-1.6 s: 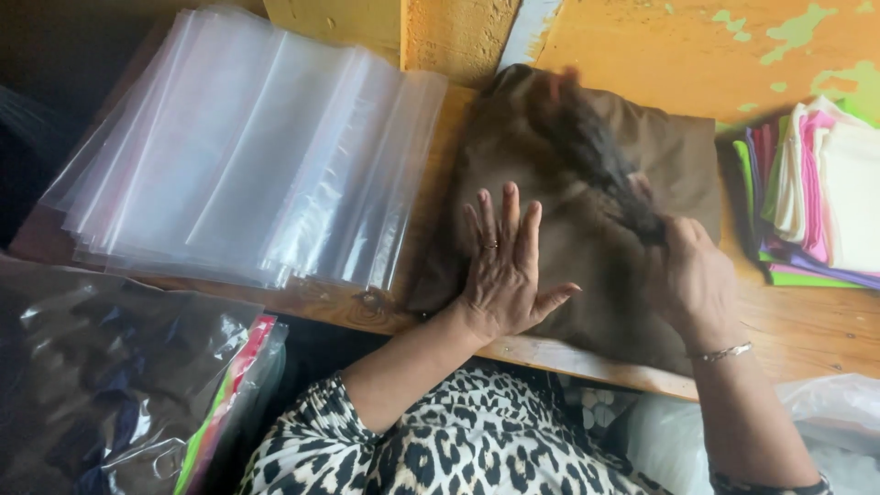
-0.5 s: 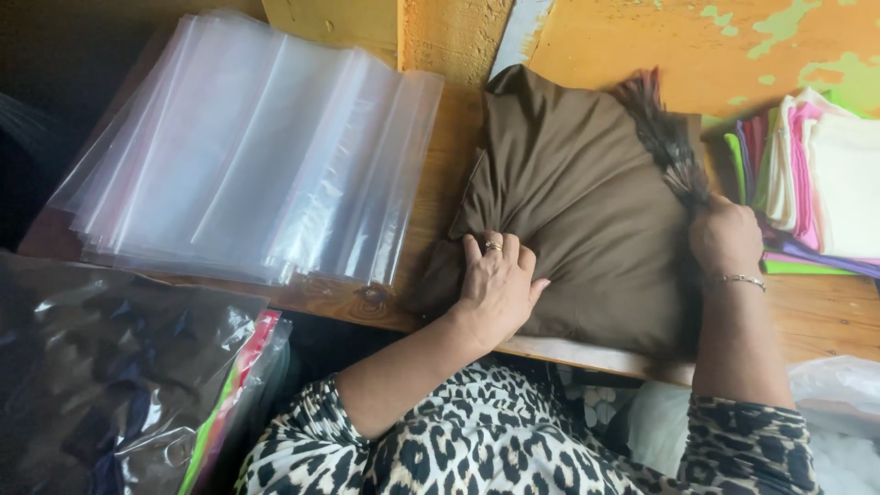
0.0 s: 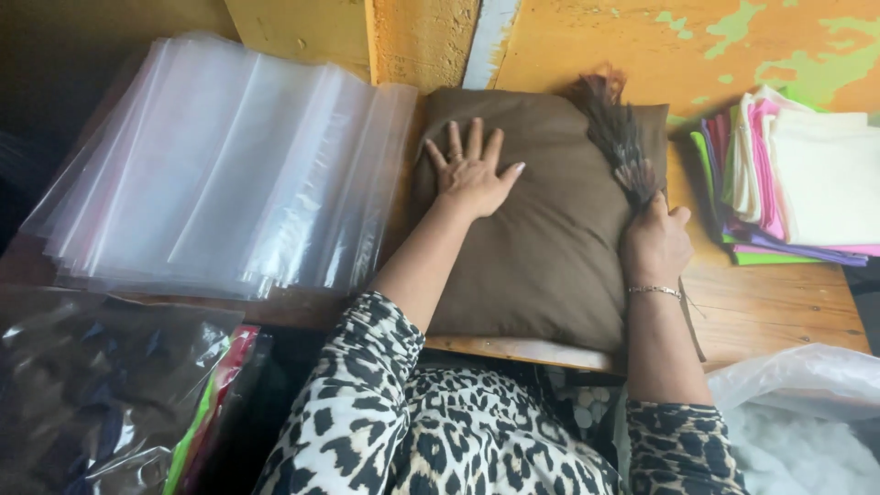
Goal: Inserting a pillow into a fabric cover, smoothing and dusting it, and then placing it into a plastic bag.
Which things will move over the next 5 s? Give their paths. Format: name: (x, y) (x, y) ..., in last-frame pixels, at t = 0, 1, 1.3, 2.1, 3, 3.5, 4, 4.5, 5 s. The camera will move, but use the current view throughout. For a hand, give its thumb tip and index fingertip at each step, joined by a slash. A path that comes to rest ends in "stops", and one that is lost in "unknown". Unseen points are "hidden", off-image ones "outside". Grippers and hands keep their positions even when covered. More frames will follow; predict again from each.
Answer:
brown pillow: (539, 220) (533, 223) (540, 220) (548, 224) (557, 219) (541, 221) (550, 219) (568, 250) (554, 231)
feather duster: (626, 151) (623, 152) (627, 150) (686, 177) (514, 221) (659, 163) (682, 176) (524, 169) (492, 202)
left hand: (518, 167)/(497, 134) (502, 154)/(474, 127) (548, 162)/(525, 118) (526, 156)/(487, 122) (532, 160)/(491, 117) (548, 192)/(519, 154) (542, 243)/(535, 196) (555, 282)/(549, 225) (537, 245)/(528, 202)
right hand: (650, 213)/(655, 201) (639, 215)/(651, 202) (641, 212)/(656, 200) (709, 228)/(702, 238) (534, 284)/(538, 278) (653, 239)/(661, 249) (693, 232)/(692, 240) (594, 209)/(588, 211) (568, 258)/(561, 249)

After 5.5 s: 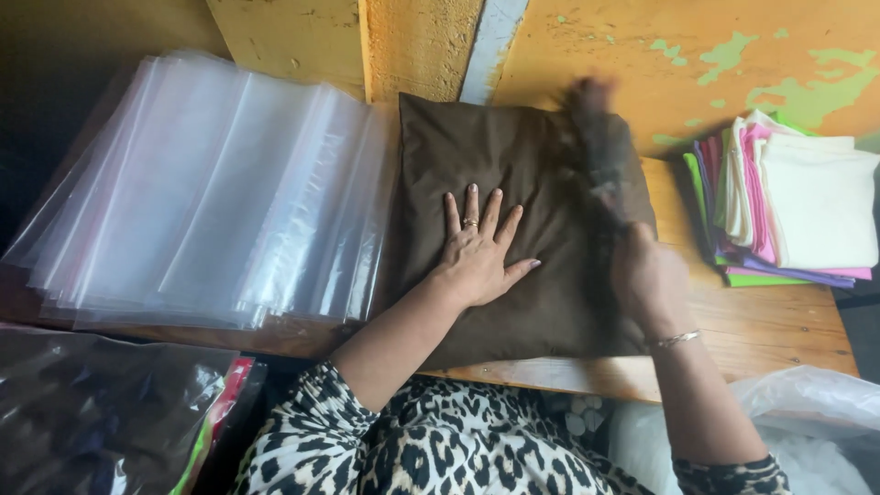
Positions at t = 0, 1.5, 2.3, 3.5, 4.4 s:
brown pillow: (523, 234) (540, 274) (527, 272) (525, 263) (522, 267)
feather duster: (601, 158) (589, 190) (520, 170) (611, 195) (646, 198)
left hand: (539, 263)/(516, 210) (575, 339)/(571, 266) (579, 336)/(570, 242) (555, 270)/(513, 213) (552, 257)/(505, 211)
right hand: (624, 241)/(632, 252) (653, 243)/(650, 241) (599, 201)/(588, 198) (629, 268)/(637, 277) (653, 276)/(658, 282)

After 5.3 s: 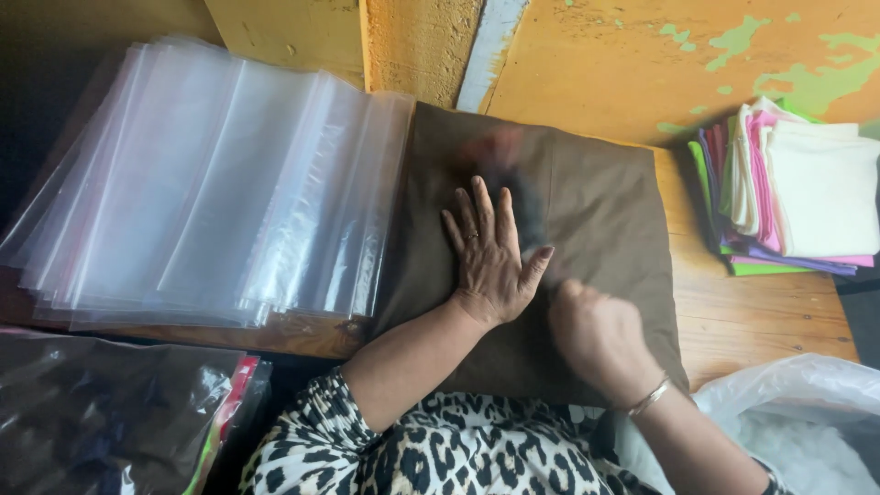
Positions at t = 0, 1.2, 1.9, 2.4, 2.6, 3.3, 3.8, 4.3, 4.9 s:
feather duster: (520, 206) (548, 152) (686, 219) (695, 260) stops
clear plastic bag: (275, 193) (275, 193) (275, 193) (275, 193) (275, 193) (299, 181) (321, 173) (373, 199) (375, 214)
left hand: (554, 250)/(503, 191) (570, 290)/(551, 236) (565, 289)/(548, 234) (557, 273)/(560, 224) (525, 275)/(518, 231) (278, 186)/(236, 179) (294, 190)/(292, 183) (419, 216)/(364, 174) (447, 222)/(398, 220)
right hand: (562, 308)/(572, 310) (601, 204)/(606, 202) (695, 277)/(697, 280) (542, 213)/(552, 176) (547, 209)/(563, 174) stops

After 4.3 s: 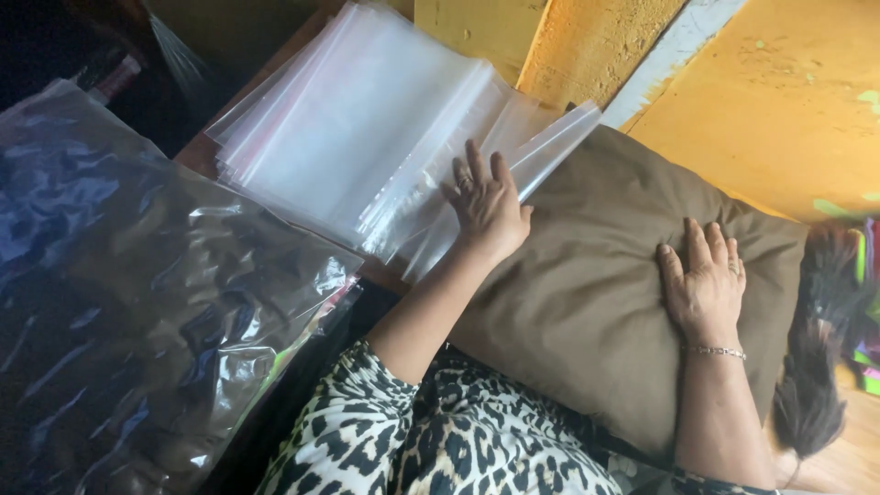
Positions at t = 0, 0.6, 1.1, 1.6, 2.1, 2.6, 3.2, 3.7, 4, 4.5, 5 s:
brown pillow: (633, 292) (629, 291) (628, 294) (627, 290) (641, 297) (641, 297) (641, 297) (641, 297) (623, 299) (658, 327) (677, 321)
clear plastic bag: (498, 179) (500, 189) (517, 191) (557, 219) (549, 194) (544, 220) (542, 225) (577, 208) (564, 198) (544, 197) (560, 180)
left hand: (529, 210)/(494, 156) (560, 219)/(511, 206) (534, 219)/(519, 210) (592, 263)/(570, 232) (591, 260)/(595, 233) (641, 386)/(648, 344) (597, 230)/(603, 224) (554, 179)/(578, 186) (584, 201)/(577, 195) (573, 247)/(563, 200) (581, 196)/(590, 154)
right hand: (664, 249)/(692, 221) (664, 249)/(692, 221) (667, 249)/(694, 221) (666, 250)/(693, 221) (636, 242)/(640, 228) (625, 233)/(637, 209) (614, 209)/(636, 200) (683, 221)/(701, 205) (637, 233)/(688, 172) (667, 288)/(691, 258) (669, 313)/(692, 279)

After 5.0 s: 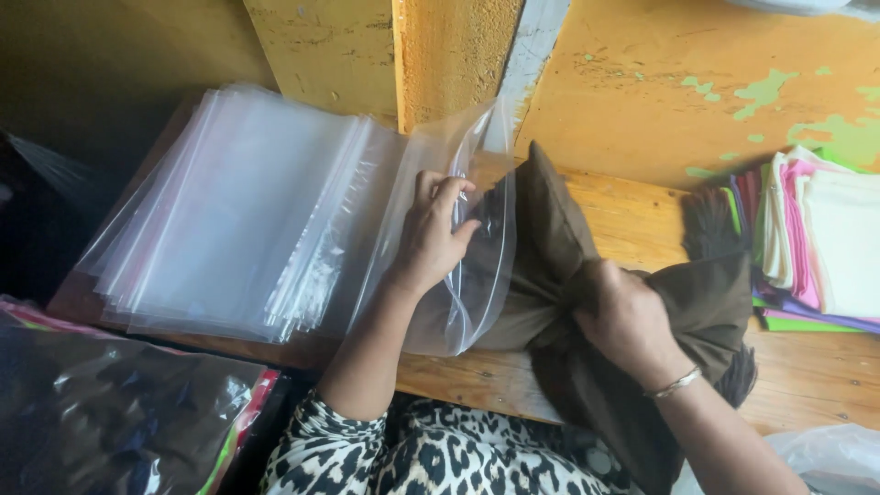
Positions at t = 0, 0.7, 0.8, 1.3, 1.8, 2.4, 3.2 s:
brown pillow: (598, 316) (625, 322) (617, 327) (608, 325) (595, 313) (584, 278) (573, 285)
clear plastic bag: (440, 231) (432, 261) (431, 251) (436, 235) (446, 234) (458, 227) (454, 230)
left hand: (476, 228)/(469, 191) (468, 262)/(504, 230) (464, 251)/(492, 205) (500, 306)/(531, 228) (524, 315)/(548, 256) (558, 314)/(591, 234) (563, 258)/(538, 199)
right hand: (587, 313)/(596, 277) (612, 310)/(595, 287) (617, 299)/(598, 297) (596, 307)/(553, 254) (557, 291)/(553, 261) (572, 262)/(574, 228) (575, 324)/(611, 248)

